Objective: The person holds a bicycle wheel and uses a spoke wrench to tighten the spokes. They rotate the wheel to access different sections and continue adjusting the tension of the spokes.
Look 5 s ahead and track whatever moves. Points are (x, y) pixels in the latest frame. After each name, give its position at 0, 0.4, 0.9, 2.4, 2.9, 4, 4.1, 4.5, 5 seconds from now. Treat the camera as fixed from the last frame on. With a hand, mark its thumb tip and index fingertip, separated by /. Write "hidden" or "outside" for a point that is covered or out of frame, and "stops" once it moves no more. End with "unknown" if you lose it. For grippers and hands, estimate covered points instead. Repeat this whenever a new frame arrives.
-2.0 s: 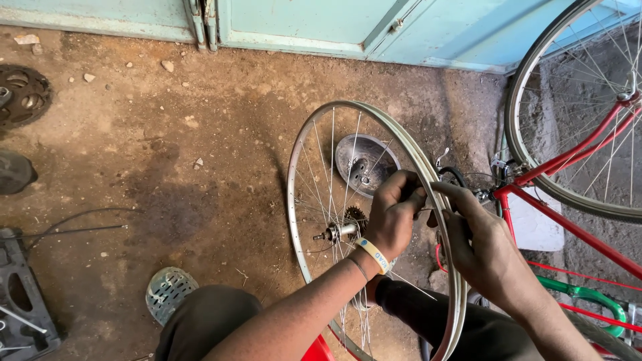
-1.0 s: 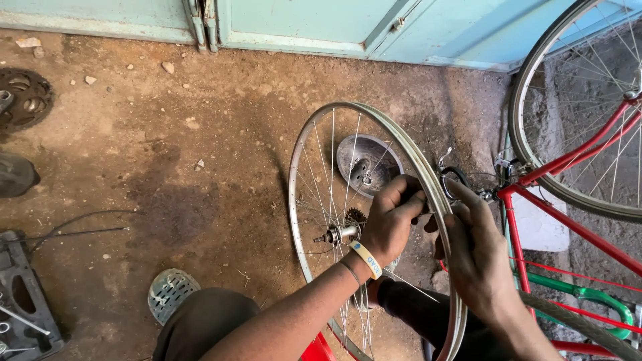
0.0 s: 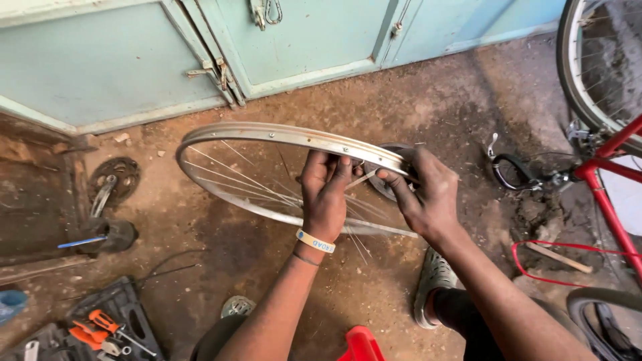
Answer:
silver tireless bicycle wheel: (311, 178) (353, 175) (367, 169) (369, 166) (379, 163) (386, 167) (387, 166) (381, 168) (373, 176)
left hand: (348, 155)/(352, 149) (356, 146)/(362, 144) (376, 157)/(384, 158) (386, 154)/(389, 159) (386, 155)/(392, 158) (385, 161)/(396, 158) (392, 161)/(399, 155) (384, 155)/(373, 148) (363, 146)/(363, 144)
right hand: (376, 168)/(397, 156) (388, 154)/(405, 144) (415, 146)/(430, 135) (372, 143)/(379, 144) (380, 134)/(384, 136) (388, 135)/(398, 141) (388, 134)/(401, 144) (376, 152)/(382, 139) (408, 203)/(441, 161)

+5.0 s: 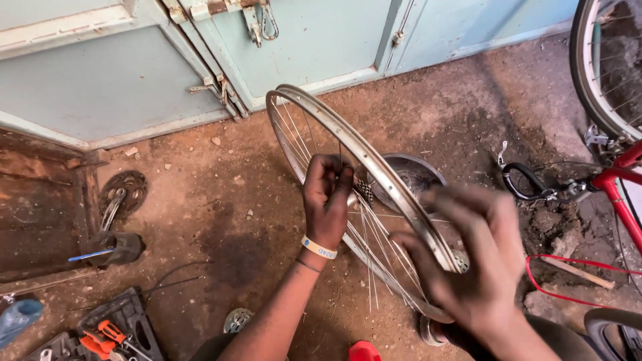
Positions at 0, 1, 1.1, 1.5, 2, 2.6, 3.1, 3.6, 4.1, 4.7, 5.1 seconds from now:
silver tireless bicycle wheel: (361, 201) (343, 193) (344, 193) (332, 201) (317, 189) (336, 176) (324, 159) (303, 177) (273, 195) (267, 195) (265, 194)
left hand: (350, 170)/(350, 168) (351, 181)/(360, 191) (350, 180)/(361, 191) (332, 180)/(346, 168) (330, 175)/(337, 190) (316, 167)/(314, 160) (320, 154)/(331, 140) (319, 165)/(330, 164) (318, 179)/(332, 176) (325, 180)/(335, 180) (316, 180)/(323, 182)
right hand: (390, 237)/(422, 194) (380, 200)/(394, 187) (381, 201)/(396, 188) (458, 150)/(463, 149) (423, 190)/(424, 181) (394, 189)/(397, 183) (395, 180)/(395, 178) (445, 140)/(444, 136) (326, 170)/(323, 164) (312, 168)/(302, 166) (316, 163)/(306, 166)

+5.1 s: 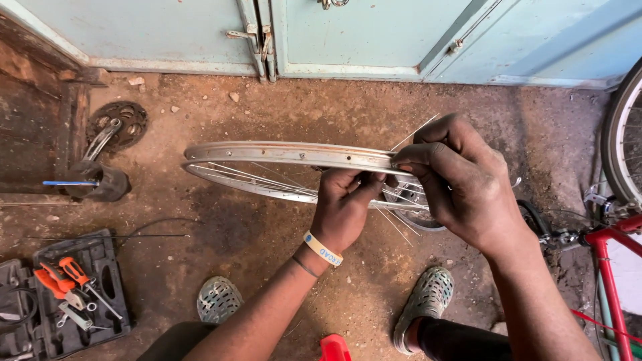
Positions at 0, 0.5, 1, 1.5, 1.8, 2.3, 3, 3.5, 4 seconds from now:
silver tireless bicycle wheel: (331, 175) (330, 174) (331, 174) (330, 173) (330, 174) (328, 175) (314, 179) (301, 193) (297, 198)
left hand: (386, 174)/(394, 178) (389, 167)/(386, 183) (395, 172)/(404, 174) (402, 172)/(402, 164) (407, 174)/(409, 170) (409, 176)/(417, 170) (395, 176)/(400, 169) (377, 187)/(385, 174) (377, 180)/(389, 164)
right hand: (414, 158)/(399, 157) (421, 157)/(404, 159) (427, 156)/(405, 159) (431, 160)/(408, 164) (436, 162)/(412, 164) (441, 166)/(417, 167) (443, 154)/(387, 161) (387, 183)/(351, 186) (384, 184)/(341, 186)

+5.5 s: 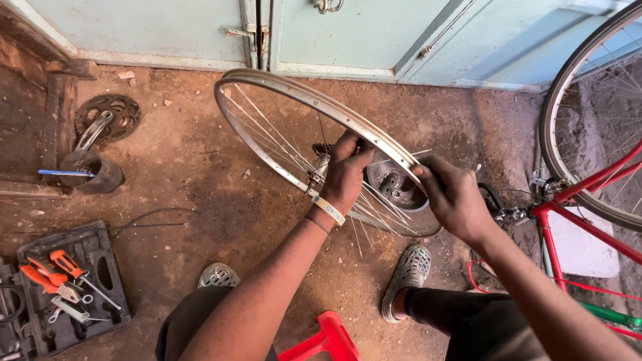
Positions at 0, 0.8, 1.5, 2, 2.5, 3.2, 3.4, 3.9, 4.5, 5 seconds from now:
silver tireless bicycle wheel: (331, 157) (338, 154) (343, 148) (339, 150) (346, 146) (348, 142) (349, 141) (364, 138) (370, 176) (373, 164)
left hand: (372, 144)/(381, 135) (369, 136)/(372, 128) (376, 128)/(379, 128) (382, 140)/(389, 141) (386, 141)/(392, 136) (383, 136)/(387, 128) (386, 132)/(390, 127) (371, 124)/(377, 116) (339, 151)/(338, 123) (378, 104)/(384, 119)
right hand: (410, 171)/(402, 175) (415, 162)/(412, 185) (431, 135)/(434, 162) (444, 138)/(447, 170) (447, 141)/(445, 170) (445, 139)/(440, 166) (446, 138)/(440, 165) (428, 155)/(420, 181) (439, 225)/(427, 236) (407, 186)/(403, 183)

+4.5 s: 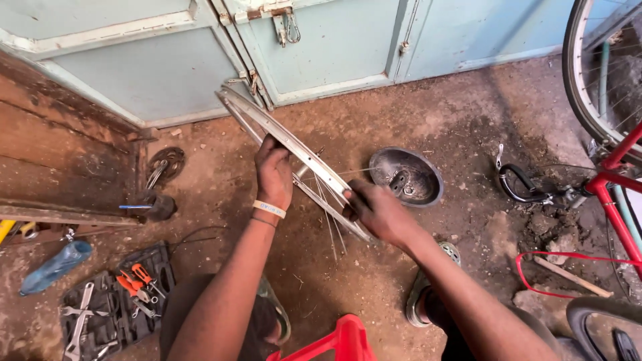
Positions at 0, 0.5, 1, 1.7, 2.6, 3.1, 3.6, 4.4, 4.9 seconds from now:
silver tireless bicycle wheel: (299, 165) (286, 154) (266, 136) (294, 153) (300, 171) (298, 168) (296, 168) (301, 163) (300, 163)
left hand: (287, 152)/(283, 130) (276, 106)/(293, 117) (251, 106)/(263, 127) (296, 124)/(305, 143) (318, 141)/(320, 167) (306, 132)/(313, 155) (295, 123)/(303, 144) (300, 126)/(304, 148) (305, 126)/(309, 147)
right hand: (345, 195)/(345, 208) (334, 169)/(344, 169) (327, 218)/(329, 209) (319, 212)/(332, 215) (361, 131)/(363, 134) (316, 218)/(318, 223) (346, 233)/(353, 235) (341, 206)/(336, 215) (322, 209)/(322, 219)

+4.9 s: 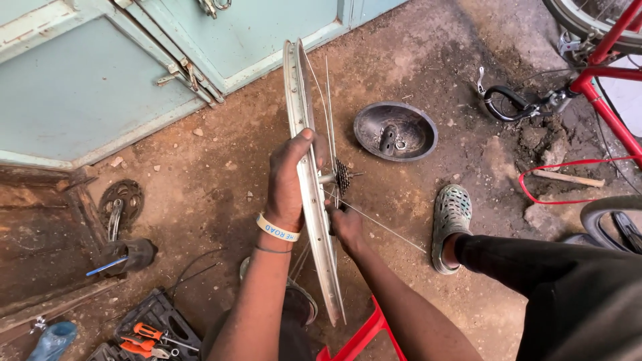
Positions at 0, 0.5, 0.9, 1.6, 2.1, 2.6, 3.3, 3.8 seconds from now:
silver tireless bicycle wheel: (315, 183) (318, 185) (323, 192) (331, 190) (325, 192) (316, 195) (319, 190) (321, 189)
left hand: (307, 132)/(318, 157) (312, 138)/(322, 161) (320, 142)/(327, 169) (328, 142)/(331, 169) (332, 140)/(337, 166) (306, 125)/(314, 149) (294, 127)/(301, 146) (310, 133)/(309, 156)
right hand: (328, 205)/(330, 214) (337, 211)/(347, 210) (347, 225)/(354, 214) (354, 215)/(357, 218) (361, 191)/(360, 188) (344, 257)/(336, 234) (344, 225)/(348, 223) (340, 225)/(348, 215)

